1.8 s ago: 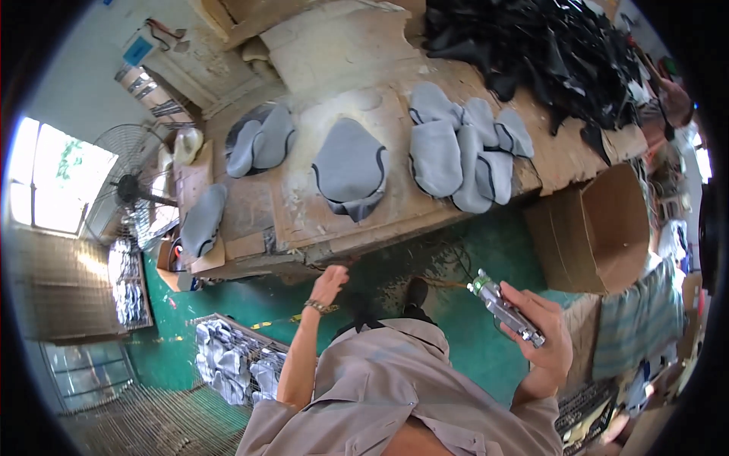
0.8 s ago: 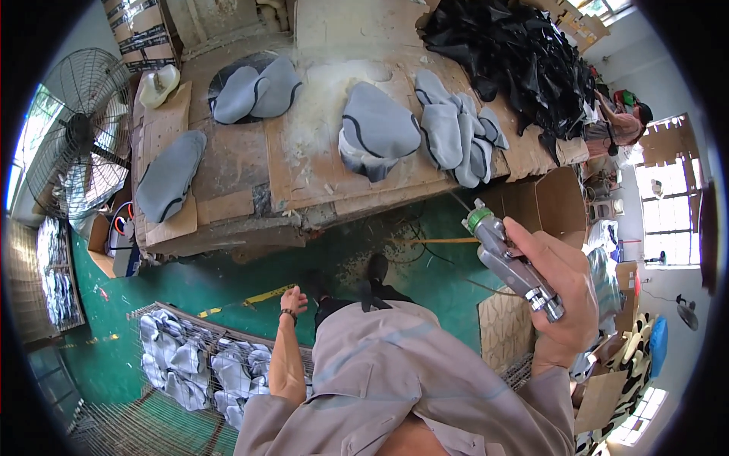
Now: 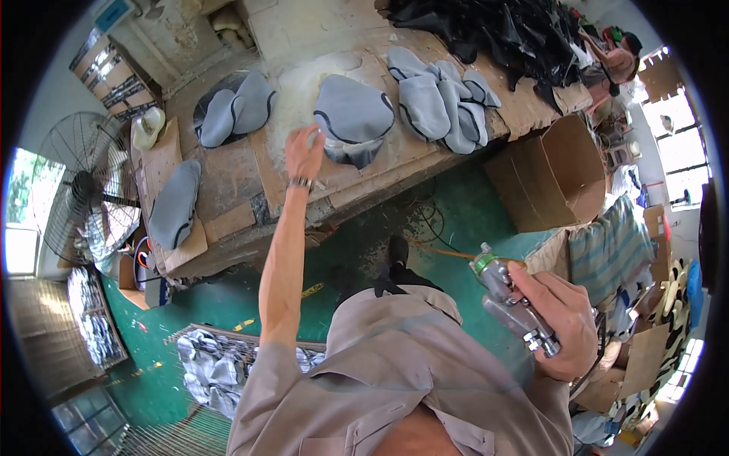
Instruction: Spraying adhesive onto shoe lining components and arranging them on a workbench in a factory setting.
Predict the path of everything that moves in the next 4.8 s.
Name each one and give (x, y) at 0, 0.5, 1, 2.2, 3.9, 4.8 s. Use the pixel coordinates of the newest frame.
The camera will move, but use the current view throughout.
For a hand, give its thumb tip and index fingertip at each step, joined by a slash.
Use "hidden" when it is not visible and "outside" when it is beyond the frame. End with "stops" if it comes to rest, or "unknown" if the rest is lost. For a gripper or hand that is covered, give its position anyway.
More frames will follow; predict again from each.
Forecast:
silver spray gun with green collar: (511, 302) (525, 264) (547, 239) (550, 181) (572, 174) (479, 133)
gray shoe lining with black trim: (353, 109) (358, 106) (368, 103) (394, 72) (385, 88) (210, 108)
left hand: (323, 137)/(317, 128) (337, 119)/(331, 111) (333, 128)/(327, 116) (334, 311)/(333, 312) (329, 118)/(325, 114) (192, 116)/(189, 115)
right hand: (521, 321)/(521, 258) (534, 288)/(527, 225) (554, 263)/(548, 206) (566, 204)/(543, 144) (586, 188)/(563, 149) (493, 148)/(467, 109)

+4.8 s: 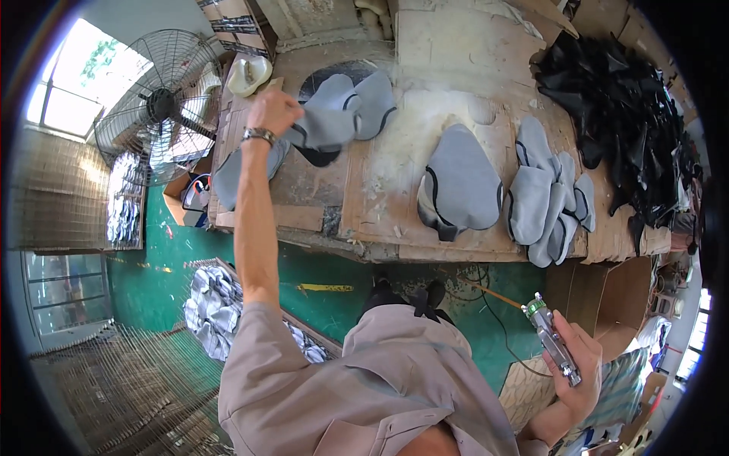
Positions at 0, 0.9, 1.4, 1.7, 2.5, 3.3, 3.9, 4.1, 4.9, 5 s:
silver spray gun with green collar: (551, 340) (505, 310) (582, 338) (586, 366) (528, 410) outside (513, 449) (519, 446) (590, 397) (595, 389)
gray shoe lining with black trim: (321, 128) (295, 115) stops
left hand: (298, 111)/(295, 106) (278, 136)/(261, 136) (346, 300)/(344, 298) (348, 326)/(350, 326) (350, 322)/(352, 319) (349, 295)/(351, 292) (440, 197)/(440, 182) (433, 186)/(430, 173) (339, 320)/(336, 320) (343, 350)/(337, 345)
right hand: (550, 357)/(560, 314) (508, 325)/(509, 283) (573, 355)/(592, 309) (580, 388)/(592, 348) (526, 432)/(550, 381) outside/(462, 451) outside/(536, 433) outside/(542, 428) (583, 424)/(605, 373) (587, 420)/(607, 366)

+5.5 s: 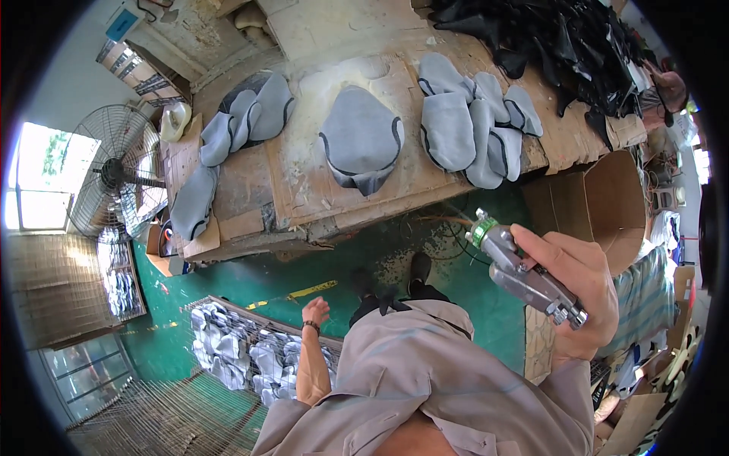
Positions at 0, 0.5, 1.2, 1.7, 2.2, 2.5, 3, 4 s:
silver spray gun with green collar: (524, 271) (533, 308) (551, 302) (575, 295) (537, 289) (466, 263) (373, 223) (468, 223)
gray shoe lining with black trim: (361, 131) (361, 131) (361, 131) (364, 130) (347, 144) (268, 171) (226, 161) (246, 188)
left hand: (322, 299)/(323, 297) (334, 304)/(335, 303) (323, 187)/(315, 176) (334, 152)/(330, 144) (307, 150)/(302, 141) (236, 176)/(233, 170) (207, 179)/(203, 173) (241, 237)/(228, 225)
right hand: (542, 294)/(528, 223) (548, 330)/(537, 257) (557, 329)/(564, 262) (580, 312)/(577, 270) (545, 314)/(546, 253) (478, 284)/(466, 224) (383, 248)/(367, 193) (472, 251)/(466, 181)

